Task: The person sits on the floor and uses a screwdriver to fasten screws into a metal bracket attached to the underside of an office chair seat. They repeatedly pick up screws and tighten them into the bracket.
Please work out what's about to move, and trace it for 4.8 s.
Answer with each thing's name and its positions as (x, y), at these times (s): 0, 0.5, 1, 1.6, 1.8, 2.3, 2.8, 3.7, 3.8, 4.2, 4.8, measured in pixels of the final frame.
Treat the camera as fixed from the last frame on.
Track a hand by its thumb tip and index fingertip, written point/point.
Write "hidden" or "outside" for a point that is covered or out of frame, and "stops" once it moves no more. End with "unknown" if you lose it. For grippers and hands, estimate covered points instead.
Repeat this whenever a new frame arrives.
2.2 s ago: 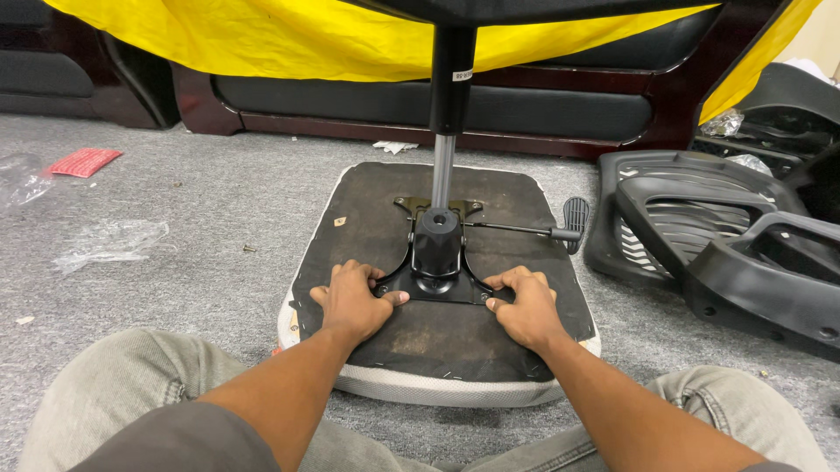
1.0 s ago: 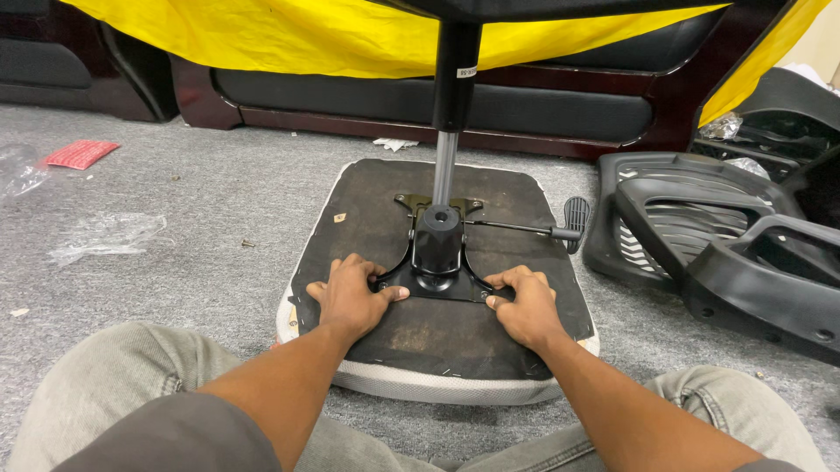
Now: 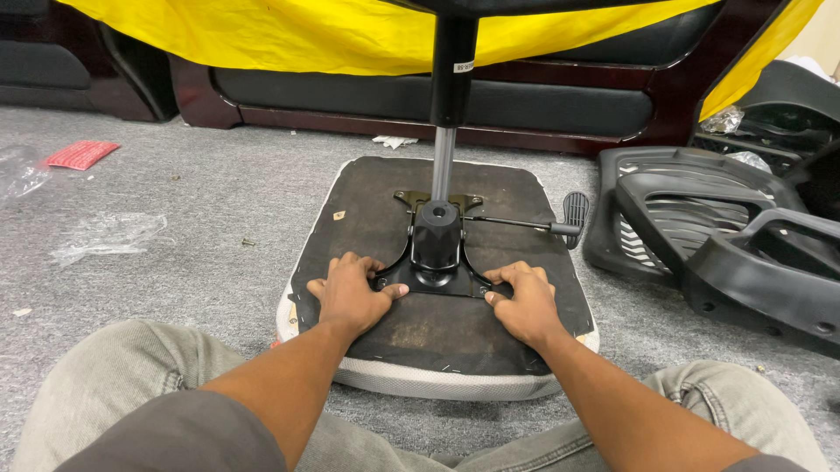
left hand: (407, 293)/(382, 273) (337, 269)/(300, 262) (339, 271)/(296, 280) (343, 285)/(298, 294) (344, 285)/(297, 293) (375, 280)/(341, 267) (460, 291)/(447, 290) (626, 307)/(606, 310) (675, 308)/(651, 311) (816, 347)/(786, 346) outside/(816, 372)
right hand: (489, 298)/(487, 277) (513, 294)/(543, 277) (510, 294)/(544, 276) (517, 296)/(561, 274) (514, 296)/(560, 276) (526, 313)/(555, 287) (587, 315)/(602, 297) (765, 362)/(757, 377) (788, 396)/(786, 411) outside outside

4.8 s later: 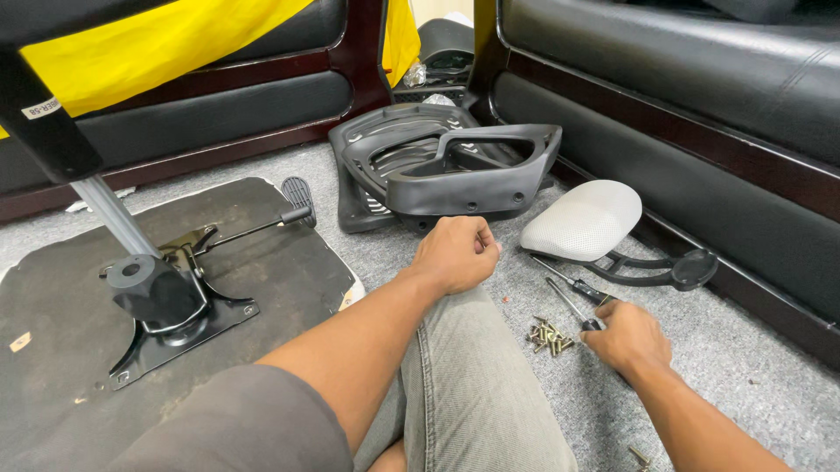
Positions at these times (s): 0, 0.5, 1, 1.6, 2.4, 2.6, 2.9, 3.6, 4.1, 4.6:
black-handled screwdriver: (592, 326) (586, 325) (530, 296) (457, 245) (379, 247) (347, 262) (318, 278) (309, 276) stops
left hand: (497, 249)/(487, 249) (486, 247)/(476, 248) (403, 254)/(397, 258) (295, 277)/(290, 282) (227, 309)/(225, 313) (222, 316)/(221, 320) (221, 327)/(220, 331) (241, 333)/(241, 338) (262, 324)/(260, 329) (333, 284)/(333, 285)
right hand: (585, 338)/(603, 314) (582, 333)/(595, 322) (525, 304)/(540, 290) (453, 257)/(464, 241) (366, 253)/(388, 238) (334, 267)/(350, 257) (304, 283)/(322, 272) (297, 286)/(316, 269) (315, 272)/(336, 263) (401, 243)/(417, 247)

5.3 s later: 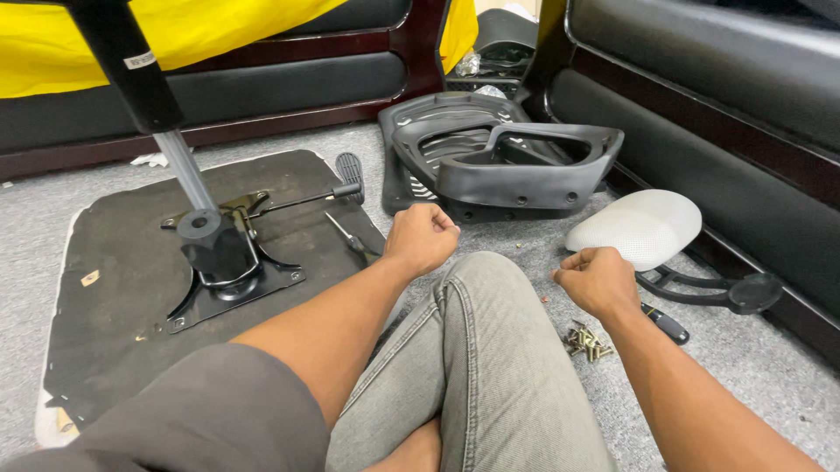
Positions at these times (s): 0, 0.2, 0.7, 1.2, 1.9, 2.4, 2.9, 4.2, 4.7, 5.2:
small metal screw: hidden hidden hidden hidden (595, 317) (584, 320) (567, 282) (405, 225) (345, 258) (309, 284)
left hand: (453, 231)/(449, 232) (469, 226)/(465, 227) (484, 237)/(478, 237) (481, 238)/(476, 238) (467, 242)/(462, 243) (460, 244)/(454, 245) (448, 249)/(441, 251) (309, 265)/(305, 273) (284, 283)/(284, 277) (296, 293)/(297, 269)
right hand: (554, 276)/(564, 275) (579, 296)/(587, 288) (598, 325)/(606, 320) (591, 327)/(588, 320) (598, 330)/(581, 317) (584, 318)/(581, 316) (567, 277)/(567, 283) (407, 221)/(413, 221) (348, 255)/(353, 251) (314, 282)/(319, 274)

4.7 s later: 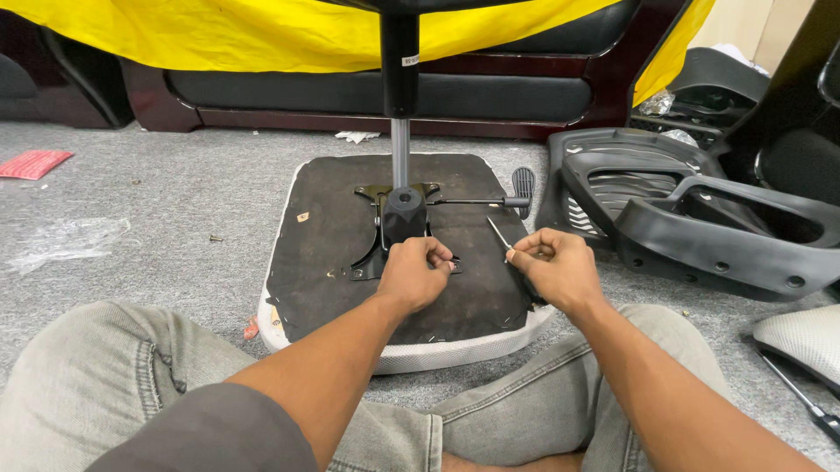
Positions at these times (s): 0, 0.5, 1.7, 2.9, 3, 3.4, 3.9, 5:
black-handled screwdriver: (516, 257) (516, 257) (517, 257) (510, 218) (509, 215) (502, 199) (483, 202) (477, 200)
small metal screw: (508, 258) (466, 272) (452, 258) stops
right hand: (512, 255)/(516, 254) (472, 272)/(476, 266) (522, 285)/(529, 252) (513, 200)/(536, 182) (512, 197)/(532, 176) (510, 187)/(525, 156) (485, 177)/(498, 143) (479, 171)/(497, 152)

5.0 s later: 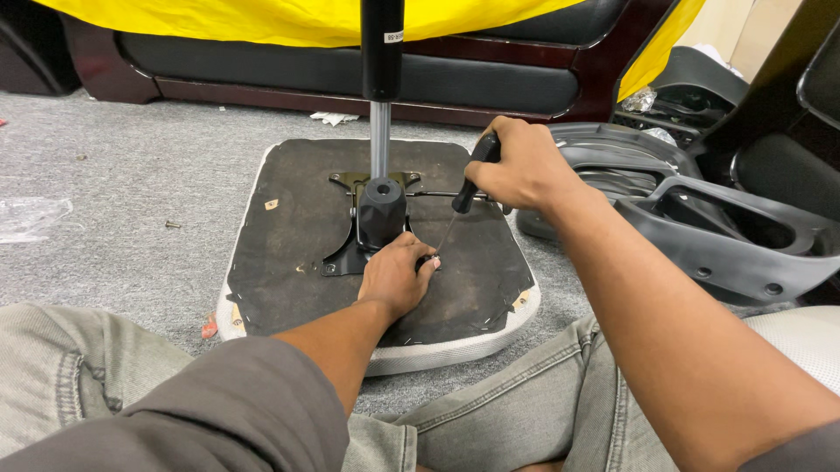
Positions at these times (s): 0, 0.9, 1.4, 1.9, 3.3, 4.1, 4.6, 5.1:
right hand: (469, 167)/(488, 149) (462, 168)/(486, 163) (465, 162)/(494, 159) (480, 179)/(488, 149) (474, 174)/(503, 152) (463, 175)/(491, 165) (469, 183)/(477, 152) (467, 175)/(478, 150)

